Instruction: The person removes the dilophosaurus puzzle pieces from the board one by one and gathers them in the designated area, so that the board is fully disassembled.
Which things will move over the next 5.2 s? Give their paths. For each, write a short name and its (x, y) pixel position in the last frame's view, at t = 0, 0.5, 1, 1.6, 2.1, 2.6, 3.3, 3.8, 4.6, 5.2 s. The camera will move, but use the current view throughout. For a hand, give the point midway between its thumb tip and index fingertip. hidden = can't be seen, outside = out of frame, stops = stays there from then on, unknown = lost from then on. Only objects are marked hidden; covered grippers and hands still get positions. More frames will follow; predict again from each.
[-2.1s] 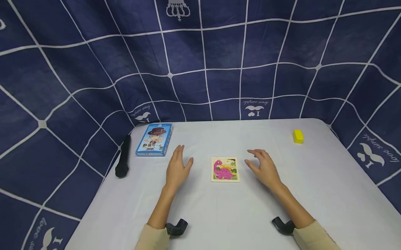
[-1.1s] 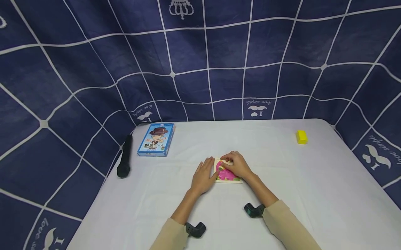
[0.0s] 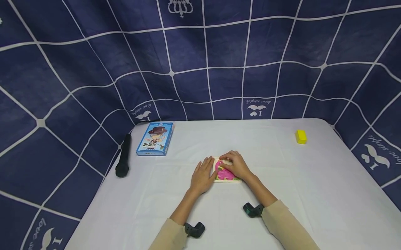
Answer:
puzzle piece with pink dinosaur head: (219, 163) (220, 162) (220, 162) (226, 160) (250, 157) (253, 160) stops
right hand: (218, 163) (218, 163) (218, 163) (226, 159) (251, 158) (254, 160) (251, 159) (230, 162) (226, 164) (226, 164)

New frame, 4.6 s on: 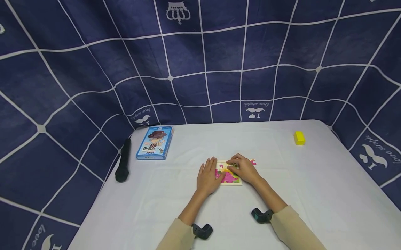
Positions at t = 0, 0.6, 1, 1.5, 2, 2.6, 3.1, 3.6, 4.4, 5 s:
cream puzzle piece with pink tab: (226, 165) (226, 165) (226, 165) (226, 166) (226, 165) (226, 164) (240, 158) (264, 159) (265, 161) (266, 162)
right hand: (226, 167) (226, 167) (226, 167) (226, 166) (226, 166) (226, 164) (242, 158) (266, 158) (269, 162) (269, 156)

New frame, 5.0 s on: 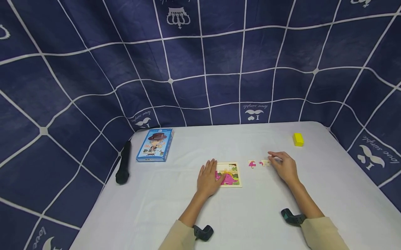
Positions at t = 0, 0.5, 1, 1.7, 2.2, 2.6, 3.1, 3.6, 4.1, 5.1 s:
cream puzzle piece with green leaves: (234, 167) (234, 167) (233, 167) (233, 167) (232, 166) (233, 165) (248, 160) (277, 159) (280, 162) (279, 162)
right hand: (268, 157) (239, 166) (233, 169) (233, 169) (232, 168) (233, 166) (250, 160) (279, 158) (283, 162) (283, 161)

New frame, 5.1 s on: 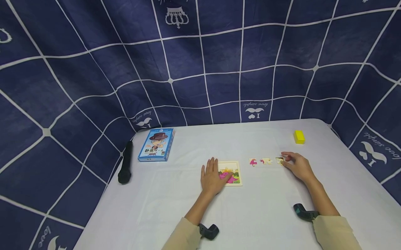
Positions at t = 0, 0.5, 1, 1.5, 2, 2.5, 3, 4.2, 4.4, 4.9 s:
pink and green puzzle piece: (221, 173) (221, 173) (221, 173) (220, 173) (220, 173) (220, 173) (221, 171) (255, 171) stops
right hand: (284, 159) (259, 158) (225, 167) (219, 175) (220, 174) (220, 174) (221, 172) (256, 172) stops

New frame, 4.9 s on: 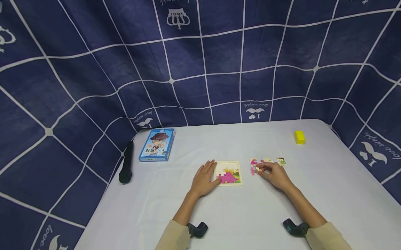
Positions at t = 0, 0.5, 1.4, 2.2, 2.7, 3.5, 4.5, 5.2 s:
pink and yellow puzzle piece: (228, 174) (228, 174) (228, 174) (229, 172) (227, 171) (229, 169) (267, 168) (269, 172)
right hand: (257, 172) (257, 170) (228, 171) (226, 174) (225, 172) (228, 168) (270, 168) (271, 172)

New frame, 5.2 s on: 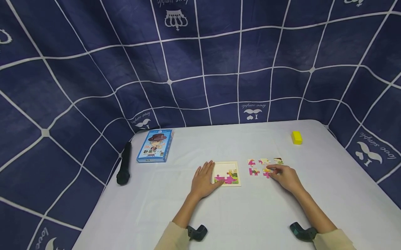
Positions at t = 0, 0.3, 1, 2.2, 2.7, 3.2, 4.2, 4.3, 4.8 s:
yellow and green puzzle piece: (233, 174) (233, 174) (233, 174) (233, 173) (234, 170) (269, 166) (282, 171) stops
right hand: (269, 173) (267, 171) (236, 172) (234, 174) (237, 170) (274, 167) (288, 171) stops

